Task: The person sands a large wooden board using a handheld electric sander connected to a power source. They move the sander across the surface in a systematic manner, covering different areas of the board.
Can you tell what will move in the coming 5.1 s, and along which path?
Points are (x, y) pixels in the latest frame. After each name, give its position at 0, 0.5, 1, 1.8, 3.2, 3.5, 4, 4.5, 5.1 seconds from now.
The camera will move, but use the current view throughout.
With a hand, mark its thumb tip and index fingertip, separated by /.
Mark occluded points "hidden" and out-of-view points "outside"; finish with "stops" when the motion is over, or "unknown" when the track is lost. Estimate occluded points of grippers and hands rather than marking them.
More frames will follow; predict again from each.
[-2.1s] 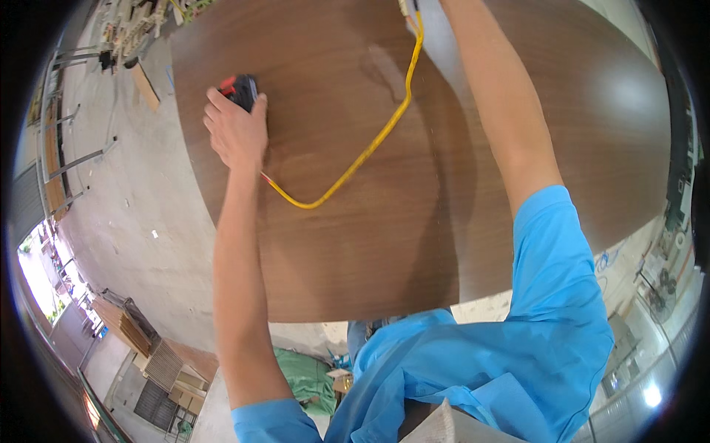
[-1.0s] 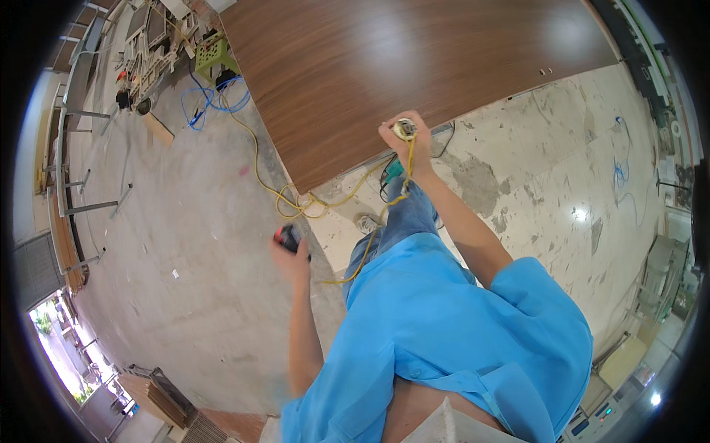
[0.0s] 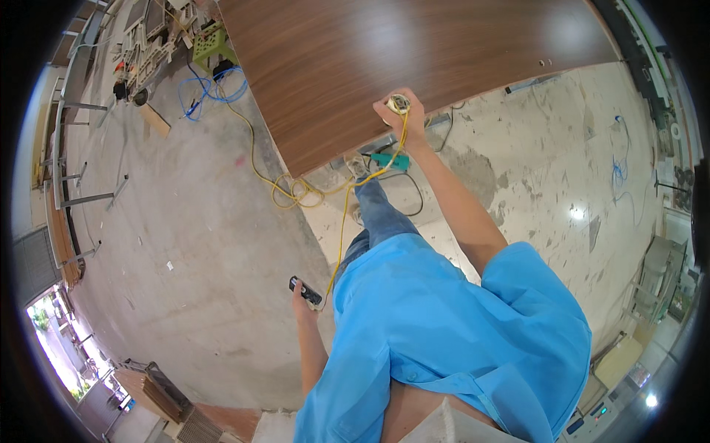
black and red battery pack: (306, 291) (312, 287) (306, 284) (240, 254) (183, 217) (191, 194) (213, 178) (239, 151) (257, 80)
cream handheld power tool with yellow cord: (397, 104) (393, 106) (393, 98) (383, 74) (369, 41) (359, 34) (347, 14) (334, 4) outside
left hand: (299, 281)/(304, 284) (306, 277)/(312, 279) (300, 275)/(305, 277) (213, 266)/(236, 229) (147, 236)/(189, 180) (156, 210)/(198, 165) (175, 194)/(214, 157) (220, 151)/(238, 145) (269, 69)/(242, 81)
right hand: (375, 105)/(386, 102) (373, 107)/(384, 103) (371, 97)/(381, 93) (362, 75)/(372, 72) (346, 44)/(355, 41) (339, 35)/(347, 31) (327, 20)/(335, 17) (318, 11)/(326, 8) (308, 1)/outside

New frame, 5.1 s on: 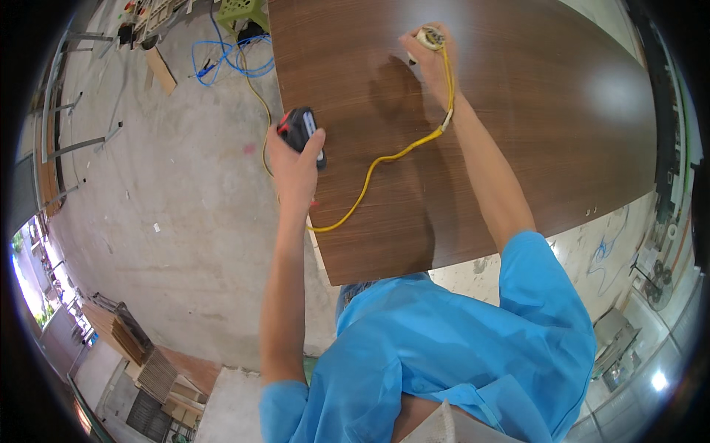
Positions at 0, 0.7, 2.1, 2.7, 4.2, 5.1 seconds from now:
black and red battery pack: (302, 134) (306, 80) (305, 61) (305, 60) (270, 317) (271, 304)
cream handheld power tool with yellow cord: (429, 39) (412, 10) outside hidden (370, 239) (359, 221)
left hand: (321, 132)/(279, 122) (325, 85)/(281, 68) (324, 68)/(281, 50) (323, 71)/(279, 51) (268, 308)/(265, 309) (270, 300)/(264, 297)
right hand: (399, 38)/(412, 37) (386, 7)/(400, 7) outside outside (348, 236)/(357, 233) (338, 217)/(349, 213)

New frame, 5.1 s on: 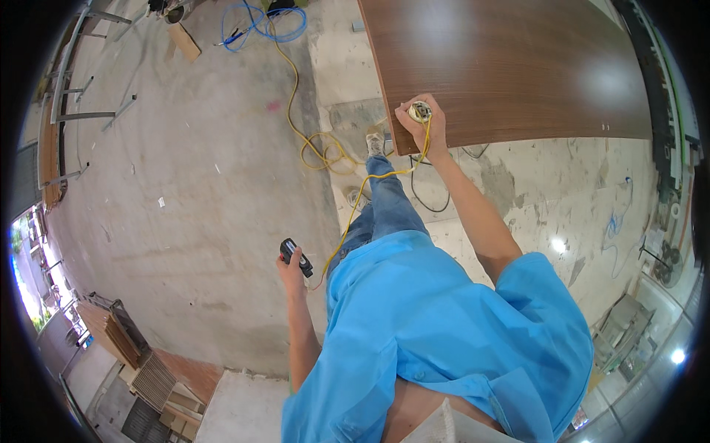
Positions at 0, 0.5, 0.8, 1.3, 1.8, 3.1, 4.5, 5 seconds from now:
black and red battery pack: (296, 257) (291, 247) (280, 235) (265, 213) (269, 201) (281, 181) (292, 182) (296, 180)
cream handheld power tool with yellow cord: (419, 112) (425, 95) (416, 90) (420, 66) (410, 51) (400, 22) outside outside
left hand: (297, 248)/(288, 251) (291, 238)/(282, 238) (274, 229)/(275, 225) (249, 213)/(264, 199) (253, 199)/(270, 188) (264, 178)/(281, 171) (274, 179)/(291, 172) (281, 178)/(295, 171)
right hand: (398, 108)/(408, 105) (400, 93)/(410, 90) (396, 85)/(405, 83) (395, 66)/(404, 65) (390, 51)/(399, 49) (378, 21)/(388, 20) outside outside

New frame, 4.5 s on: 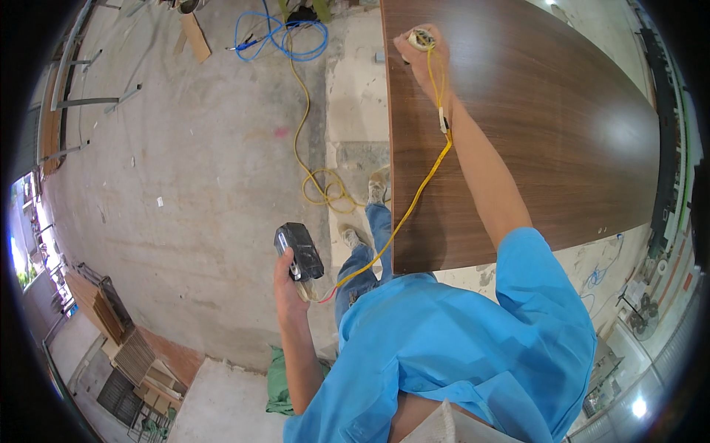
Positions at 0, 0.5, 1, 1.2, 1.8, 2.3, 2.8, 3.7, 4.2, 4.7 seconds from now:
black and red battery pack: (300, 251) (304, 251) (306, 251) (309, 252) (310, 257) (309, 261) (308, 257) (220, 204) (197, 99) (268, 1)
cream handheld power tool with yellow cord: (420, 40) (415, 27) outside outside outside hidden hidden (321, 116) (304, 11) outside
left hand: (285, 250)/(299, 238) (291, 250)/(303, 240) (293, 249)/(305, 240) (294, 249)/(308, 241) (296, 253)/(311, 246) (296, 259)/(312, 248) (294, 255)/(312, 245) (217, 197)/(227, 192) (201, 90)/(196, 91) (276, 4)/outside
right hand: (398, 40)/(409, 40) (392, 22)/(405, 22) outside outside outside outside outside (279, 113)/(296, 83) (276, 11)/(306, 2) outside

